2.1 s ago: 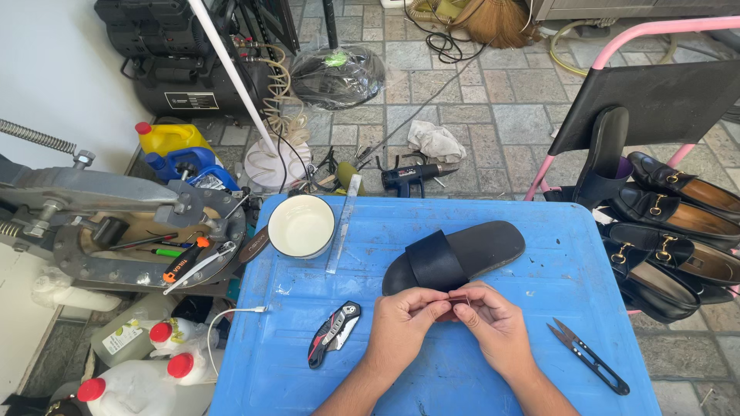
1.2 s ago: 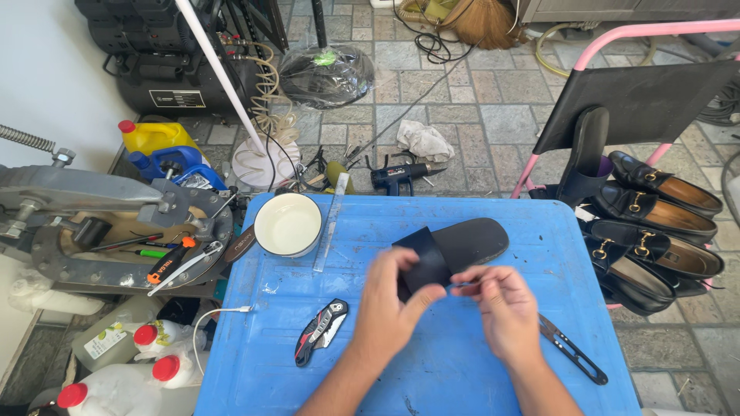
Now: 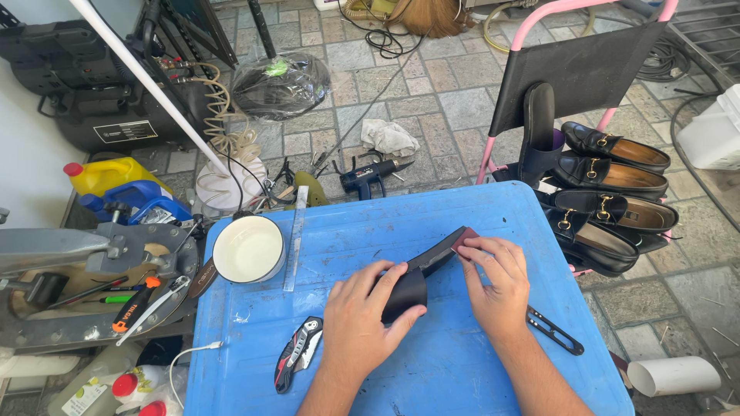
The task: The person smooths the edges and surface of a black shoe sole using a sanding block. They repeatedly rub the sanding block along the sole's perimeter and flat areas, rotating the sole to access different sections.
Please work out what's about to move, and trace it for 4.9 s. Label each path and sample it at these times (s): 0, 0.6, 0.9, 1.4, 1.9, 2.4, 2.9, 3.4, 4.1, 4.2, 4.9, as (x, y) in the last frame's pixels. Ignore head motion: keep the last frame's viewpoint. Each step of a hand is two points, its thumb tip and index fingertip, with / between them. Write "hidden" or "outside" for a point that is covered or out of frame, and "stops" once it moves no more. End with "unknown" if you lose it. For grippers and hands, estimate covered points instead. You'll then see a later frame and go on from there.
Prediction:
reddish-brown folded sandpaper block: (466, 240) (456, 242) (456, 239) (434, 264) (443, 255) (437, 259) (438, 257) (454, 243) (440, 260) (442, 258) (458, 241)
right hand: (462, 258)/(463, 248) (450, 262)/(448, 251) (449, 259)/(447, 248) (430, 280)/(427, 269) (432, 275)/(428, 260) (429, 281)/(422, 266) (430, 277)/(422, 262) (447, 262)/(438, 247) (430, 282)/(423, 268) (440, 280)/(425, 265) (449, 258)/(442, 248)

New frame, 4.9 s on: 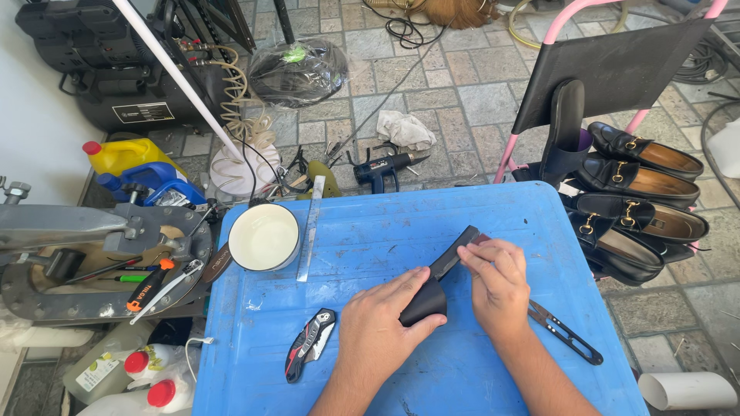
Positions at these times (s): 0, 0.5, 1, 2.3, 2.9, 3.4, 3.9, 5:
black slide sandal: (428, 277) (427, 278) (428, 279) (430, 332) (433, 332) (438, 331) (441, 335) (439, 337)
reddish-brown folded sandpaper block: (478, 243) (485, 240) (482, 244) (452, 274) (453, 278) (452, 272) (458, 282) (456, 285)
left hand: (443, 323)/(424, 271) (442, 323)/(424, 272) (445, 323)/(425, 272) (426, 257)/(436, 231) stops
right hand: (466, 260)/(461, 249) (472, 255)/(467, 244) (468, 258)/(464, 249) (450, 277)/(447, 269) (445, 288)/(443, 271) (443, 281)/(448, 268) (450, 293)/(457, 278) (448, 298)/(453, 285)

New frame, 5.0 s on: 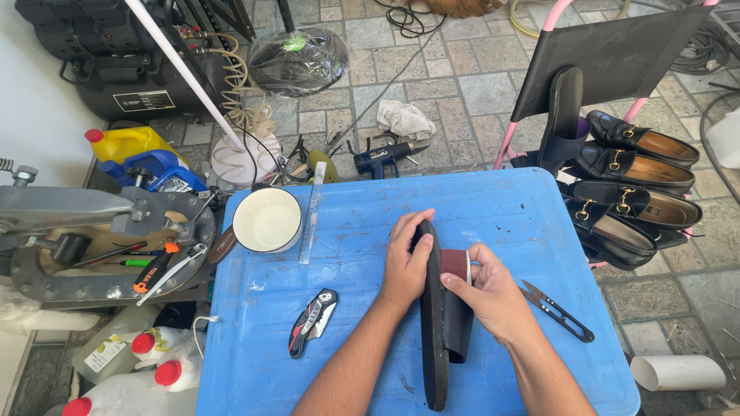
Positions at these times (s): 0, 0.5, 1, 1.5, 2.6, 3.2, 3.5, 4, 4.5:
reddish-brown folded sandpaper block: (454, 265) (449, 230) (454, 246) (455, 260) (452, 238) (455, 257) (450, 216) (454, 266) (469, 264)
right hand: (446, 277)/(451, 265) (438, 237)/(451, 229) (446, 256)/(458, 248) (444, 271)/(451, 258) (442, 245)/(451, 236) (445, 266)/(454, 257) (440, 222)/(451, 214) (446, 278)/(450, 267) (460, 268)/(453, 269)

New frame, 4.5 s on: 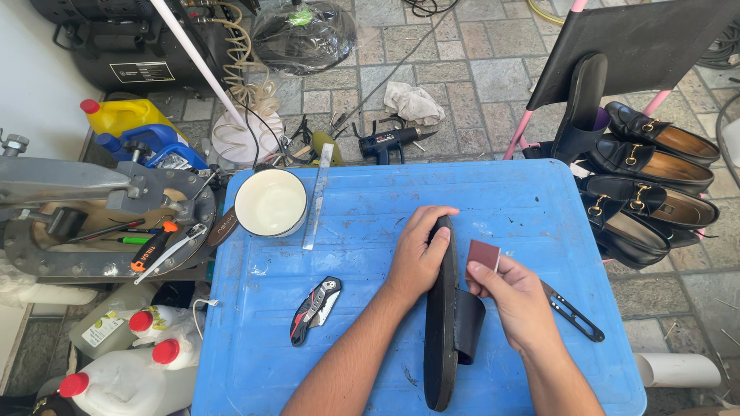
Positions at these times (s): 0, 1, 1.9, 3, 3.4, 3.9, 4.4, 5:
reddish-brown folded sandpaper block: (482, 259) (472, 255) (466, 260) (465, 264) (462, 217) (467, 250) (462, 224) (464, 218)
left hand: (444, 231)/(453, 211) (446, 233)/(453, 216) (440, 232)/(450, 215) (440, 232)/(452, 214) (439, 230)/(447, 207) (439, 230)/(446, 198) (436, 231)/(439, 196) (443, 232)/(446, 196)
right hand: (473, 263)/(465, 264) (461, 266)/(456, 256) (460, 274)/(452, 262) (455, 278)/(448, 269) (452, 227)/(448, 216) (458, 261)/(453, 249) (451, 234)/(446, 223) (455, 228)/(449, 214)

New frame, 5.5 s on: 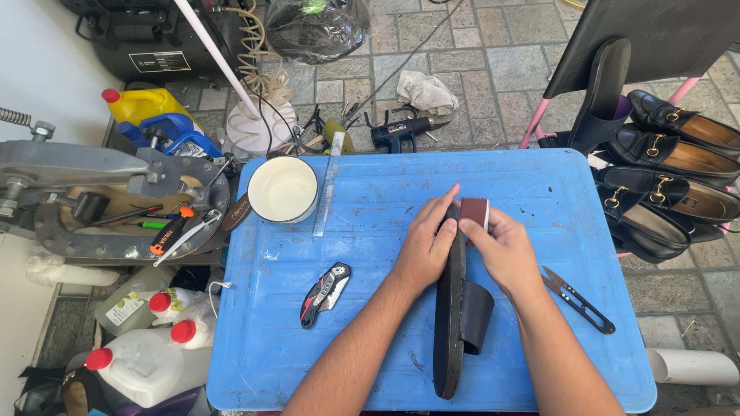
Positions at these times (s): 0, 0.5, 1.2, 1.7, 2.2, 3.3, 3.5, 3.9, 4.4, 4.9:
black slide sandal: (454, 300) (455, 310) (429, 253) (417, 249) (428, 239) stops
reddish-brown folded sandpaper block: (473, 214) (480, 252) (534, 225) (518, 220) (497, 217) (466, 233) (493, 210) (500, 209) (494, 208) (478, 224)
left hand: (451, 223)/(455, 187) (458, 231)/(463, 195) (444, 275)/(450, 214) (444, 251)/(470, 226) (447, 281)/(442, 218) (447, 284)/(454, 210) stops
right hand: (464, 223)/(459, 209) (475, 266)/(463, 252) (517, 231)/(552, 193) (511, 225)/(512, 204) (491, 221)/(494, 203) (455, 244)/(452, 231) (479, 223)/(478, 209) (479, 227)/(478, 209) (485, 223)/(481, 207) (472, 235)/(463, 220)

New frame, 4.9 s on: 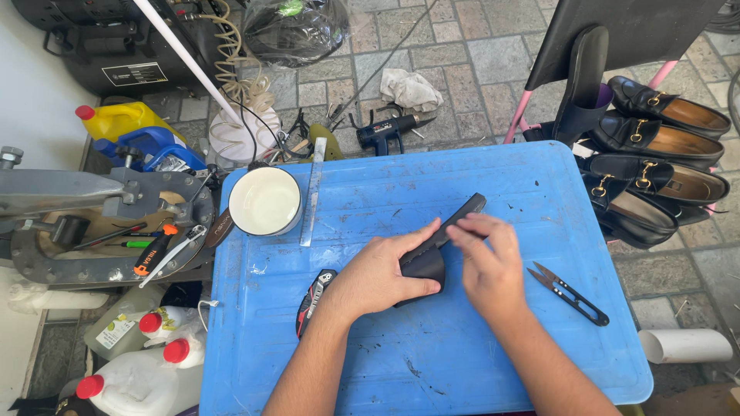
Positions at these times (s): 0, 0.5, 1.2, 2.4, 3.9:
reddish-brown folded sandpaper block: (467, 231) (460, 237) (459, 241) (478, 221) hidden
right hand: (462, 242)/(452, 228) (454, 241)/(453, 234) (454, 246)/(450, 239) (469, 224)/(469, 219) (461, 236)/(452, 231)

